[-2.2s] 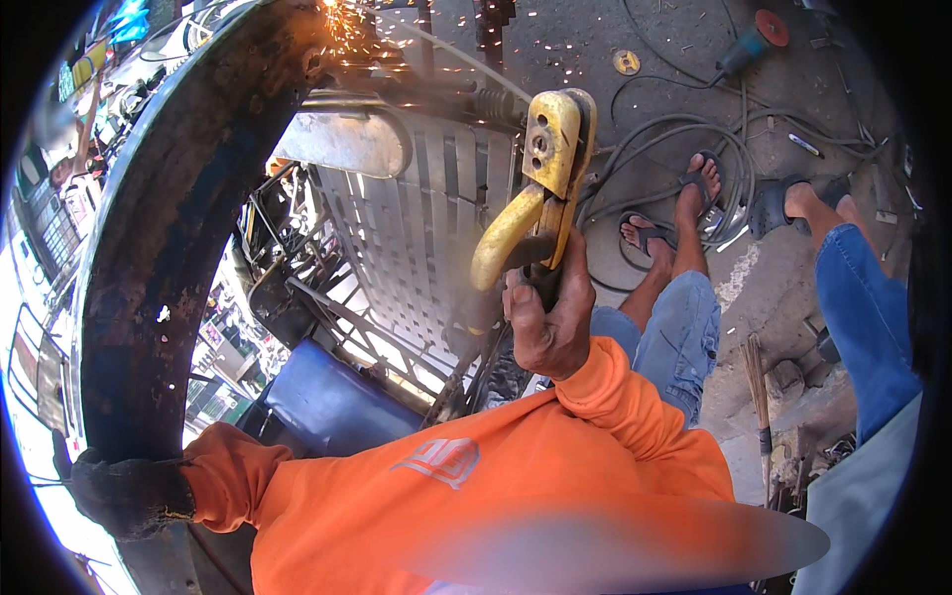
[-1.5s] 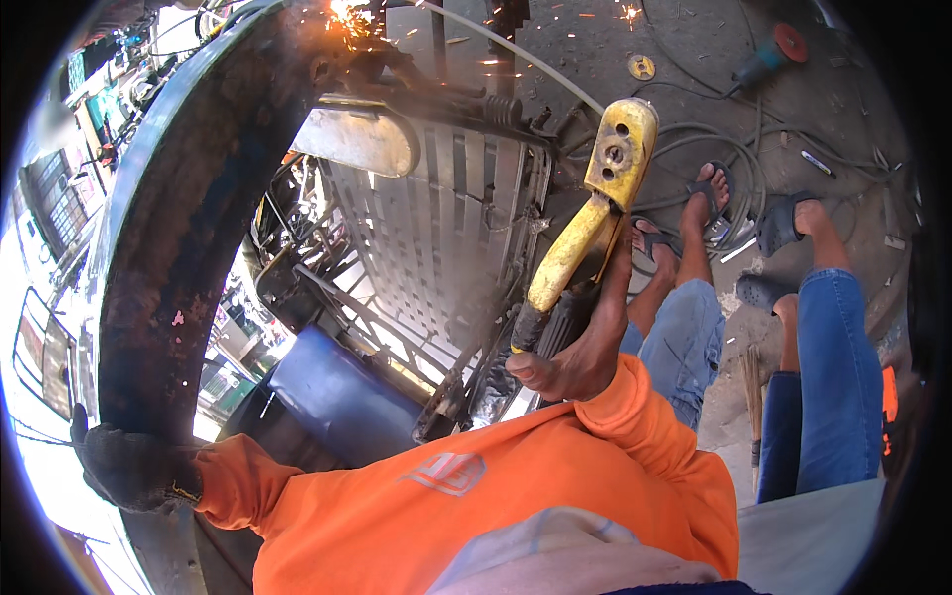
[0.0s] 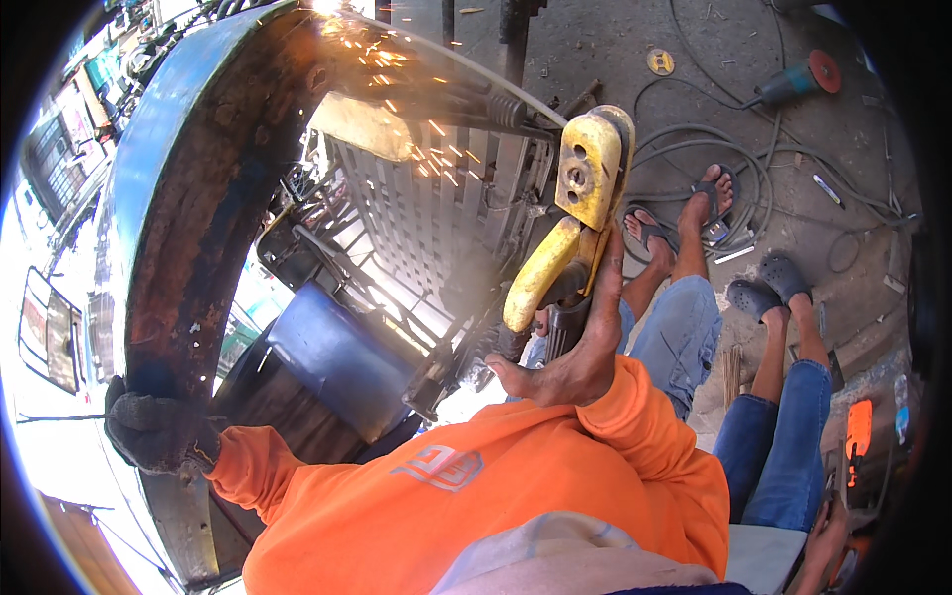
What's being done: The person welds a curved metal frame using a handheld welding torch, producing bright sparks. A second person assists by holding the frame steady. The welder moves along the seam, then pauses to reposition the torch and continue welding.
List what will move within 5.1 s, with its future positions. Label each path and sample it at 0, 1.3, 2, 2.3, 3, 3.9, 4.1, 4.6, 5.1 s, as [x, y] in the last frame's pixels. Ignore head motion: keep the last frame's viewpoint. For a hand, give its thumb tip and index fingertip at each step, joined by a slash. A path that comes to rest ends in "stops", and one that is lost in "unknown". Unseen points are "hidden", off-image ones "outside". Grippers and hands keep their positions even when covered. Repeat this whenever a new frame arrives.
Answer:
yellow welding electrode holder: [574, 231] [596, 235] [577, 224] [599, 234] [634, 221] [649, 225] [649, 228] [596, 220] [583, 213]
thin bent filler wire: [62, 418] [63, 420] [63, 421] [64, 424] [372, 108] [372, 76] [380, 71] stops
left hand: [111, 399]/[121, 382] [112, 401]/[121, 384] [115, 406]/[120, 385] [109, 401]/[113, 384] [399, 175]/[413, 151] [391, 115]/[398, 103] [403, 118]/[407, 109] [393, 107]/[397, 97] [395, 105]/[401, 94]
right hand: [492, 359]/[606, 217] [500, 354]/[628, 220] [496, 354]/[601, 216] [501, 352]/[628, 223] [534, 330]/[662, 218] [542, 327]/[674, 223] [542, 338]/[672, 225] [513, 333]/[630, 212] [506, 323]/[617, 205]

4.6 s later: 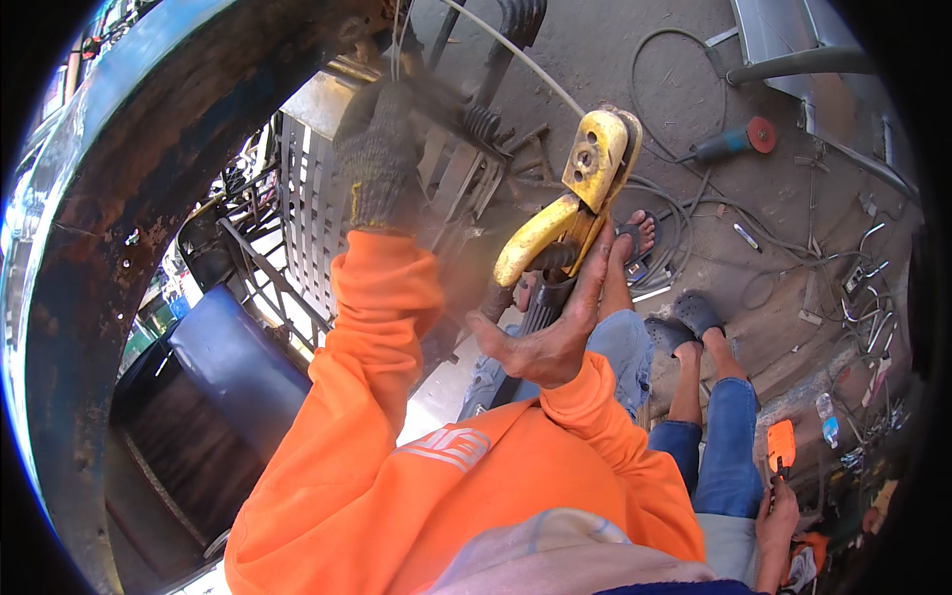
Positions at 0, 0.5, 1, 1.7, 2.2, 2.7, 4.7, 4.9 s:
yellow welding electrode holder: [571, 213] [561, 205] [569, 209] [559, 200] [563, 203] [537, 197] [559, 189] [577, 199]
right hand: [475, 320]/[601, 210] [468, 309]/[591, 202] [467, 311]/[588, 208] [471, 302]/[595, 197] [472, 312]/[592, 201] [469, 300]/[587, 197] [475, 300]/[597, 191] [476, 302]/[607, 196]

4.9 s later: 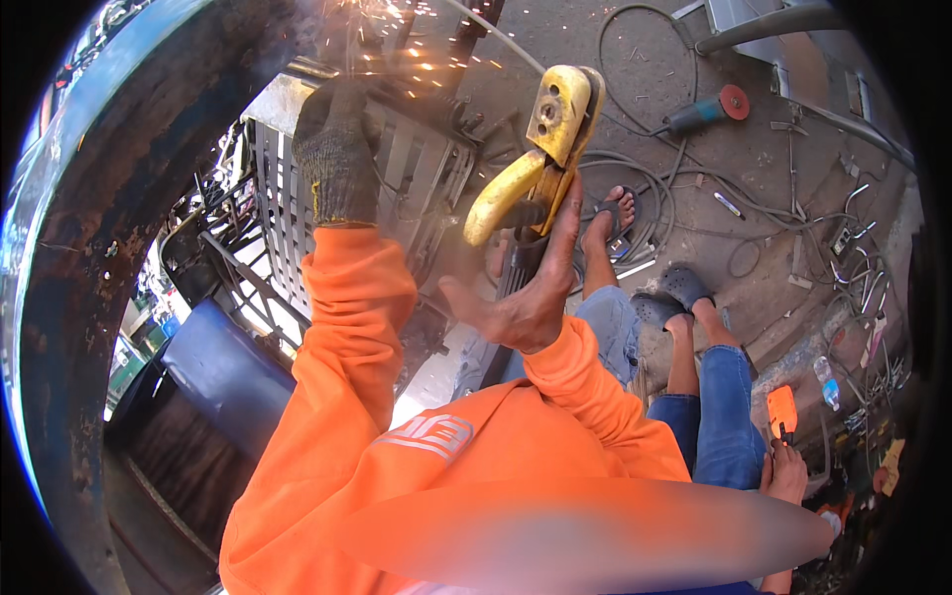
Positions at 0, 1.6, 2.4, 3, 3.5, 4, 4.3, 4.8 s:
yellow welding electrode holder: [541, 171] [522, 168] [522, 166] [528, 171] [515, 165] [526, 169] [520, 165] [512, 157]
thin bent filler wire: [351, 48] [390, 79] [393, 85] stops
left hand: [355, 84]/[356, 81] [389, 132]/[386, 128] [393, 142]/[388, 136] [396, 143]/[389, 134] [395, 150]/[392, 140] stops
right hand: [450, 284]/[572, 165] [441, 281]/[557, 162] [437, 279]/[552, 163] [435, 277]/[560, 168] [435, 277]/[543, 164] [436, 274]/[551, 166] [436, 276]/[549, 163] [433, 264]/[543, 154]

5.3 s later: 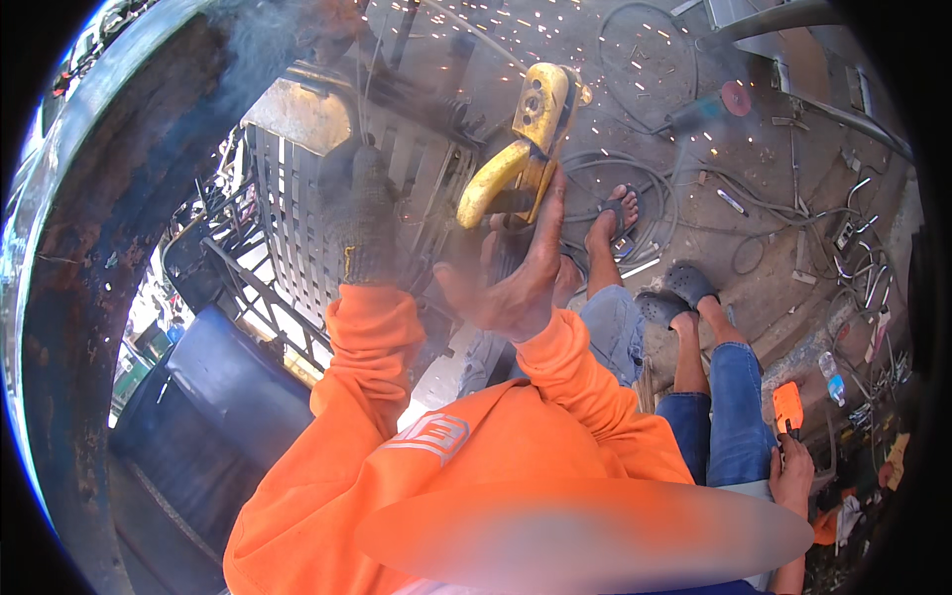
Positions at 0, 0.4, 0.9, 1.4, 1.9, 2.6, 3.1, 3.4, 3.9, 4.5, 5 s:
yellow welding electrode holder: [530, 161] [518, 161] [539, 167] [517, 161] [534, 167] [513, 157] [519, 155] [512, 150] [524, 155] [552, 170] [651, 300]
thin bent filler wire: [363, 89] [358, 89] [356, 92] [357, 92] [358, 91] [363, 93] [365, 93] [365, 96] [370, 100] [374, 114] hidden
left hand: [376, 148]/[369, 139] [368, 148]/[362, 139] [370, 148]/[364, 140] [367, 149]/[359, 143] [369, 151]/[362, 143] [371, 151]/[370, 143] [372, 155]/[370, 149] [373, 154]/[371, 147] [378, 158]/[376, 151] [383, 178]/[388, 168] [440, 302]/[436, 293]
right hand: [444, 271]/[554, 164] [439, 273]/[546, 159] [442, 279]/[559, 169] [439, 274]/[545, 160] [440, 277]/[555, 163] [437, 270]/[541, 157] [441, 269]/[550, 154] [438, 265]/[540, 150] [441, 265]/[552, 156] [454, 270]/[571, 168] [611, 310]/[667, 284]

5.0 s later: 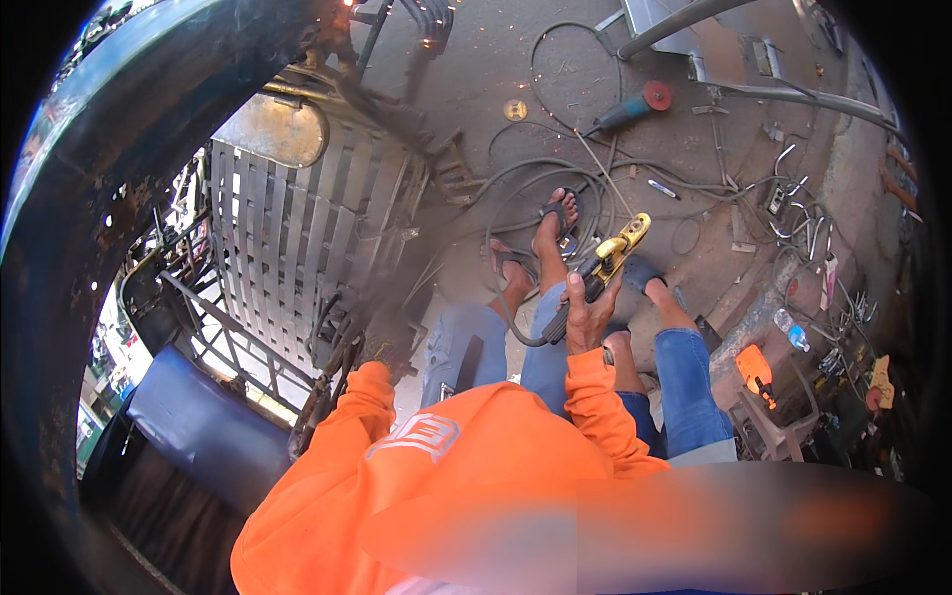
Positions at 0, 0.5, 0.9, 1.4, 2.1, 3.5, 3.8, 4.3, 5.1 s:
yellow welding electrode holder: [605, 265] [626, 329] [645, 361] [640, 382] [624, 424] [538, 438] [532, 437] [546, 437] [476, 410]
left hand: [403, 311]/[397, 305] [376, 308]/[373, 301] [366, 283]/[366, 280] [382, 335]/[372, 325] [428, 327]/[430, 333] [436, 355]/[439, 354] [432, 349]/[434, 346] [431, 359]/[430, 356] [274, 465]/[275, 456]
right hand: [572, 276]/[616, 252] [575, 351]/[625, 323] [585, 382]/[640, 348] [597, 403]/[640, 364] [591, 474]/[652, 420] [532, 481]/[565, 429] [530, 480]/[561, 430] [541, 476]/[573, 426] [476, 449]/[500, 398]

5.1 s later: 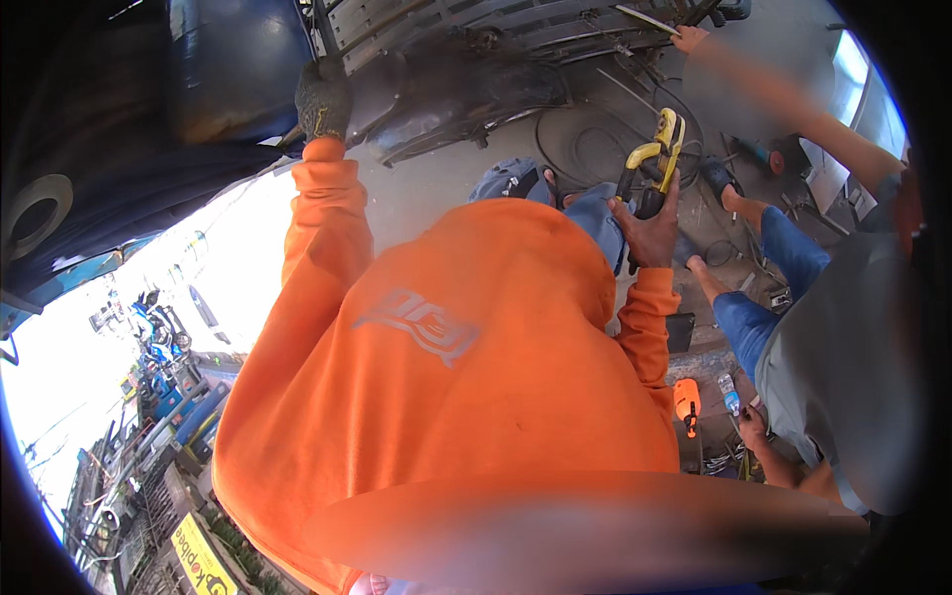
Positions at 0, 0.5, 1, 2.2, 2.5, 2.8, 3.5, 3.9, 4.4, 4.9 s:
yellow welding electrode holder: [656, 161] [640, 154] [653, 43] [620, 39] [623, 40] [632, 62] [621, 44] [619, 43] [626, 63] [619, 44]
thin bent filler wire: hidden hidden hidden [286, 63] [286, 66] [286, 71] [307, 50] [302, 54] [296, 62] [308, 50]
left hand: [336, 56]/[331, 62] [349, 49]/[342, 51] [340, 67]/[333, 78] [301, 97]/[296, 102] [302, 99]/[296, 103] [300, 101]/[295, 107] [342, 90]/[312, 83] [334, 92]/[306, 88] [309, 86]/[303, 95] [344, 95]/[317, 83]
right hand: [609, 200]/[677, 170] [600, 198]/[661, 164] [626, 85]/[672, 44] [597, 70]/[639, 42] [598, 62]/[638, 45] [633, 52]/[629, 63] [593, 70]/[639, 47] [591, 71]/[636, 48] [637, 54]/[623, 65] [588, 70]/[636, 51]

